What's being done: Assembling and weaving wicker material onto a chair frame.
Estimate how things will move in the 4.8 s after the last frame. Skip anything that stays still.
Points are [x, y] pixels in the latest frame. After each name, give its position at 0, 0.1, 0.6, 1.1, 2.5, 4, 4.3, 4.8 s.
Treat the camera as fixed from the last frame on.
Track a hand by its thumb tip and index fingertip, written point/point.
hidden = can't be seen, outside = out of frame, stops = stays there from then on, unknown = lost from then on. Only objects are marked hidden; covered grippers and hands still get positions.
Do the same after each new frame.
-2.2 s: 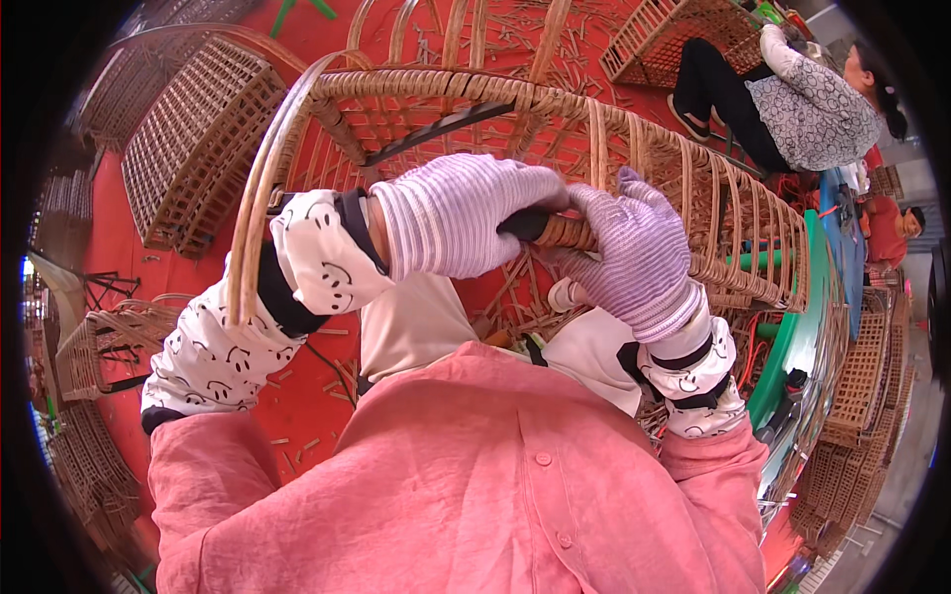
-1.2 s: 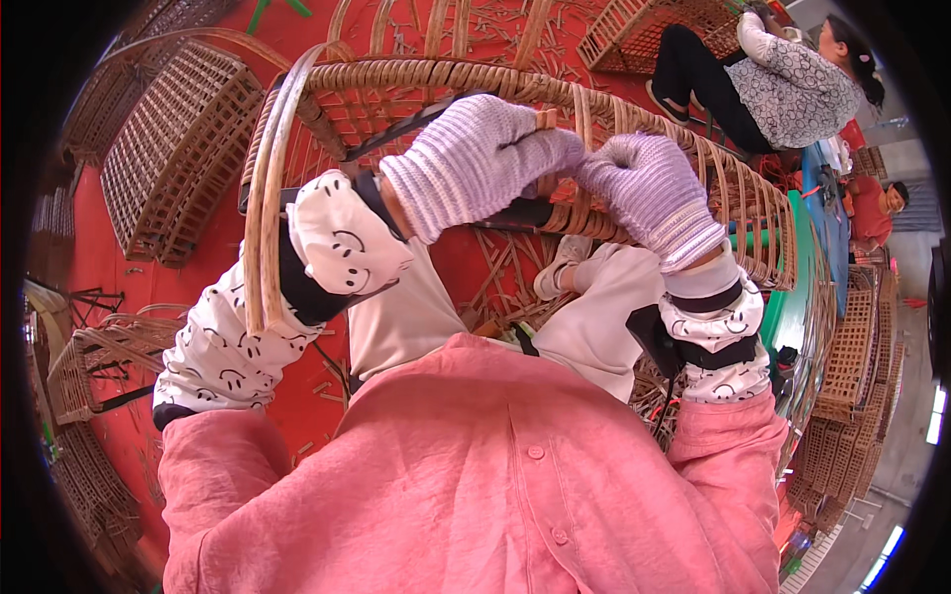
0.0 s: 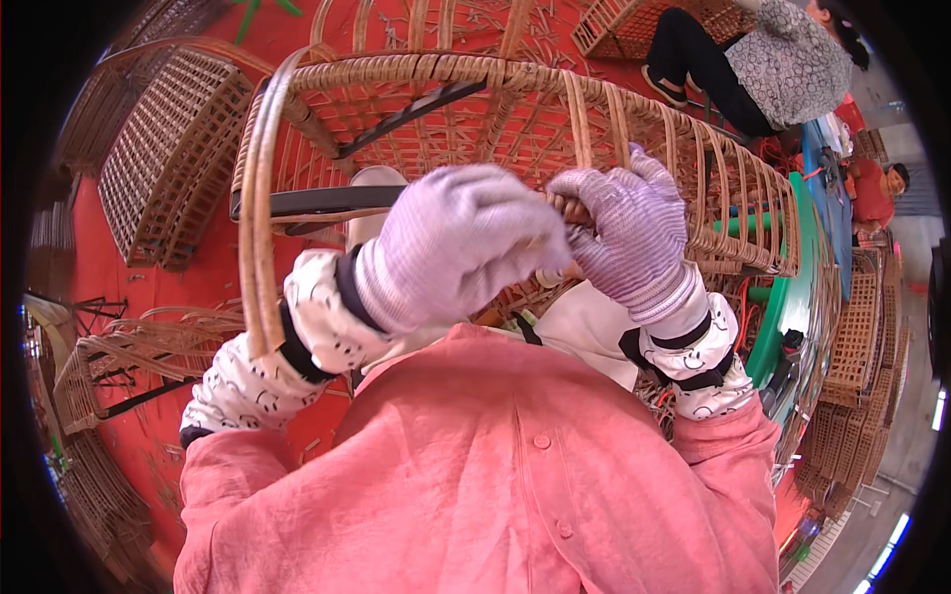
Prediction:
wicker chair frame: [513, 141] [511, 140] [506, 141] [488, 141] [607, 161] [491, 123] [459, 123] [456, 121]
gray pneumatic staple gun: [788, 356] [788, 356] [788, 356] [788, 356] [788, 356] [790, 237] [748, 238] [752, 244]
left hand: [553, 245]/[553, 228] [543, 271]/[545, 245] [521, 297]/[538, 271] [506, 273]/[511, 257] [486, 220]/[491, 192] [512, 229]/[519, 205] [504, 236]/[525, 206] [507, 228]/[527, 202]
right hand: [547, 229]/[558, 185] [550, 232]/[555, 184] [545, 235]/[546, 190] [518, 228]/[552, 203] [655, 223]/[702, 173] [774, 332]/[769, 278] [730, 341]/[718, 277] [726, 356]/[722, 304]

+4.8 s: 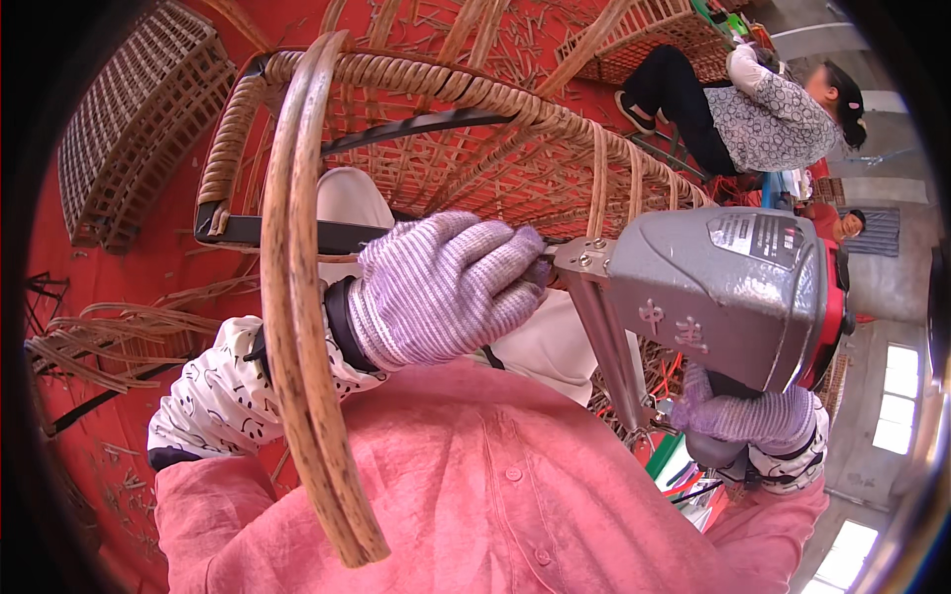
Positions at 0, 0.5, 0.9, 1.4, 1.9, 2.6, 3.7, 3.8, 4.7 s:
wicker chair frame: [468, 171] [457, 163] [455, 178] [539, 189] [557, 180] [562, 180] [544, 192] [539, 190] [526, 173]
gray pneumatic staple gun: [713, 319] [708, 319] [697, 320] [759, 383] [712, 378] [717, 388] stops
left hand: [503, 292]/[531, 274] [486, 261]/[543, 204] [478, 264]/[541, 208] [482, 227]/[517, 174] [533, 249]/[513, 225] [542, 147]/[513, 127] [475, 262]/[522, 207] [464, 257]/[508, 170] [486, 226]/[492, 171]
right hand: [681, 421]/[683, 376] [693, 423]/[696, 375] [694, 431]/[694, 381] [752, 391]/[754, 373] [698, 385]/[716, 384] [632, 286]/[665, 248] [527, 241]/[488, 297] [506, 262]/[482, 310] [468, 298]/[456, 337]

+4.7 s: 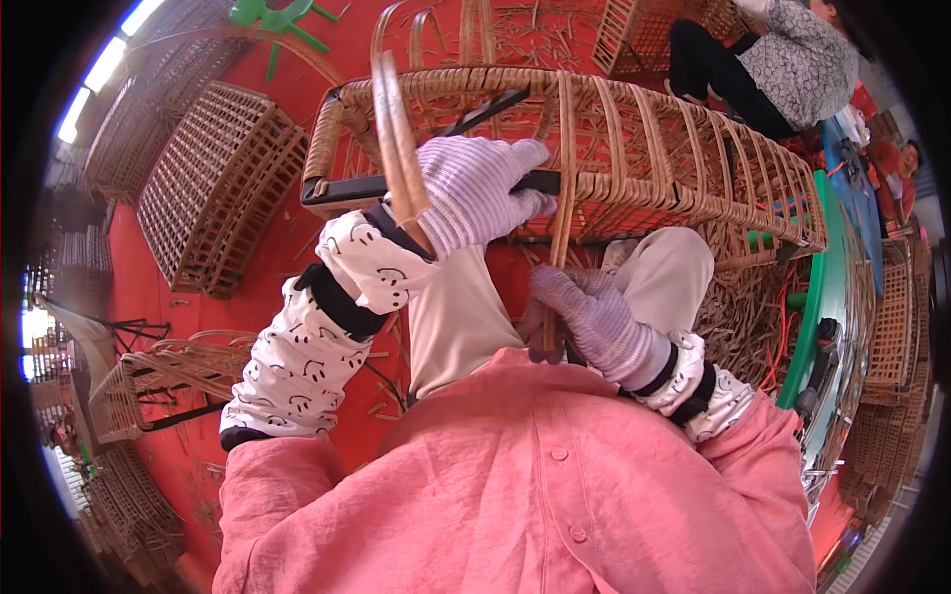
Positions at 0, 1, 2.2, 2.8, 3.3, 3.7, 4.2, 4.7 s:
wicker chair frame: [565, 148] [578, 162] [511, 151] [602, 152] [595, 136] [614, 145] [609, 158] [622, 149]
left hand: [541, 202]/[536, 155] [503, 219]/[459, 196] [454, 208]/[420, 181] [569, 120]/[521, 105] [585, 158]/[534, 139] [623, 217]/[572, 195] [598, 231]/[585, 203] [612, 210]/[591, 186]
right hand: [536, 269]/[533, 311] [693, 172]/[645, 174] [656, 120]/[607, 132] [703, 107]/[684, 111] [714, 140]/[688, 144] [728, 208]/[705, 239] [648, 241]/[623, 283] [647, 278]/[625, 328]

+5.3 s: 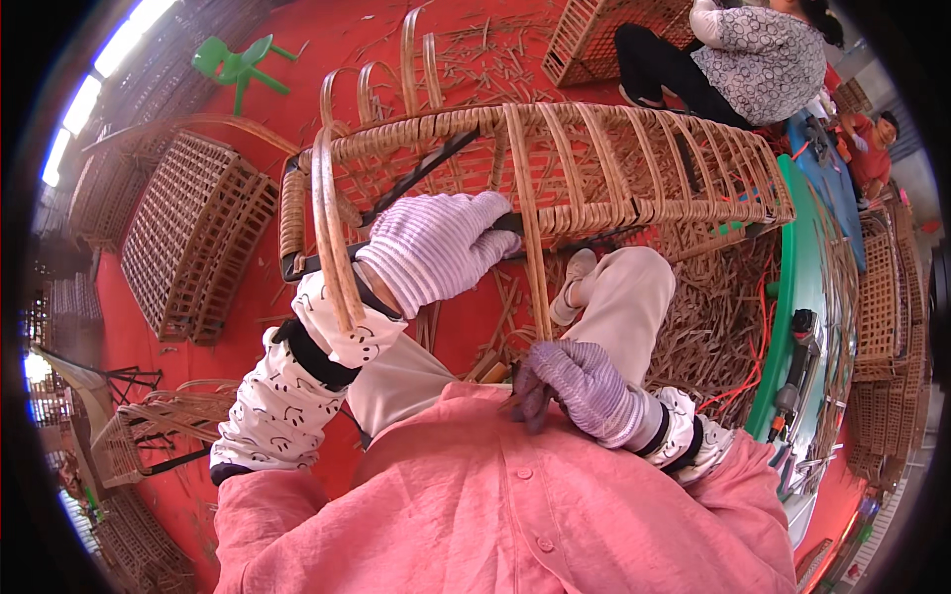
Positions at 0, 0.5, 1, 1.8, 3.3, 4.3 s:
wicker chair frame: [528, 175] [598, 173] [576, 177] [540, 198] [520, 212] [599, 185]
left hand: [503, 240]/[492, 214] [494, 252]/[490, 251] [503, 229]/[496, 234] [542, 213]/[546, 206] [517, 186]/[515, 208] [493, 297]/[470, 298]
right hand: [536, 350]/[522, 389] [510, 256]/[512, 249] [571, 296]/[559, 286] [527, 192]/[547, 211] [522, 279]/[528, 240] [506, 281]/[524, 263]

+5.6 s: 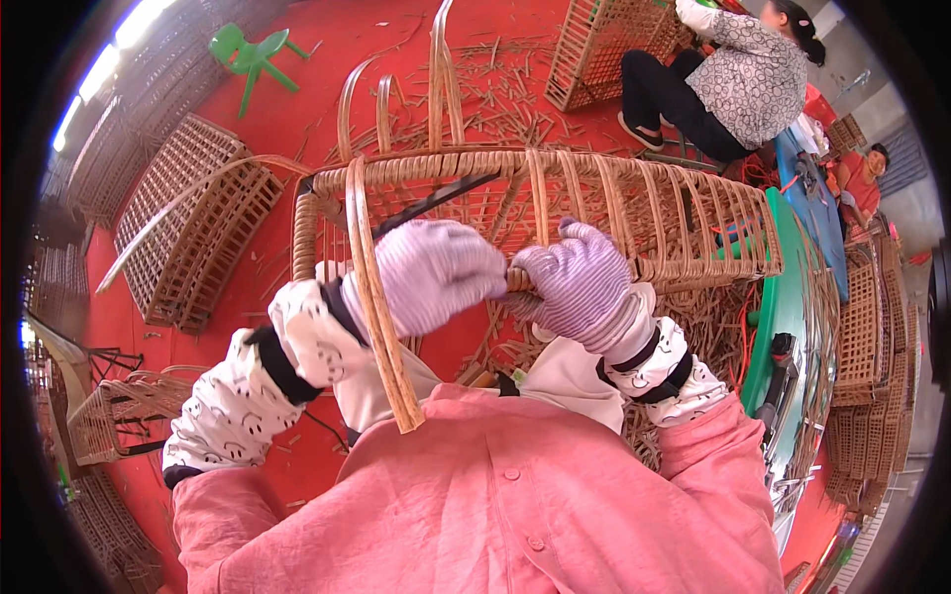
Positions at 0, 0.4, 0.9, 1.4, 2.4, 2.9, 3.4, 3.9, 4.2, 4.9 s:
wicker chair frame: [528, 215] [587, 212] [590, 207] [596, 206] [604, 215] [568, 219] [501, 206] [504, 215] [504, 211] [602, 230]
gray pneumatic staple gun: [779, 379] [779, 379] [779, 379] [779, 379] [773, 383] [828, 346] [700, 312] [655, 287] [631, 270] [786, 419]
left hand: [497, 294]/[497, 278] [475, 322]/[469, 298] [495, 314]/[492, 278] [494, 298]/[495, 264] [486, 301]/[477, 265] [517, 294]/[509, 263] [526, 297]/[513, 273] [531, 305]/[513, 285] [523, 315]/[514, 281] [500, 314]/[480, 265]
right hand: [507, 298]/[531, 270] [489, 314]/[511, 278] [498, 314]/[518, 279] [500, 300]/[516, 253] [753, 388]/[781, 391] [823, 354]/[824, 333] [700, 402]/[692, 366] [658, 376]/[637, 318] [651, 356]/[638, 303] [771, 414]/[779, 409]

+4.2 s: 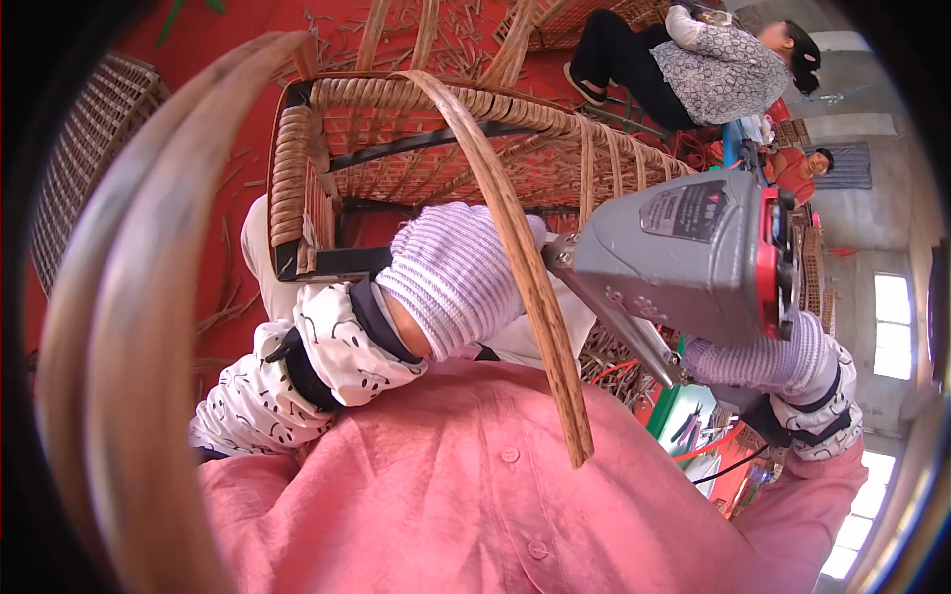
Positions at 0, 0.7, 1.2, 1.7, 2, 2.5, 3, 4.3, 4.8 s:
wicker chair frame: [498, 163] [637, 211] [575, 175] [618, 206] [564, 191] [537, 174] [540, 154] [605, 179] [605, 179]
gray pneumatic staple gun: [684, 275] [721, 378] [717, 352] stops
pink-handled cutting pliers: hidden hidden [682, 441] [712, 404] [732, 377] [592, 261] [577, 245] hidden hidden
left hand: [528, 288]/[515, 249] [508, 288]/[482, 228] [344, 210]/[382, 169] [533, 217]/[488, 218] [525, 203]/[473, 218] [576, 225]/[530, 227] [569, 211]/[517, 221] [433, 56]/[425, 55] [525, 76]/[511, 66]
right hand: [689, 354]/[675, 301] [706, 373]/[712, 368] [701, 423]/[705, 430] [674, 441]/[693, 439] [719, 371]/[727, 360] [608, 284]/[627, 233] [596, 271]/[615, 221] [702, 345]/[713, 341] [697, 297]/[703, 288]

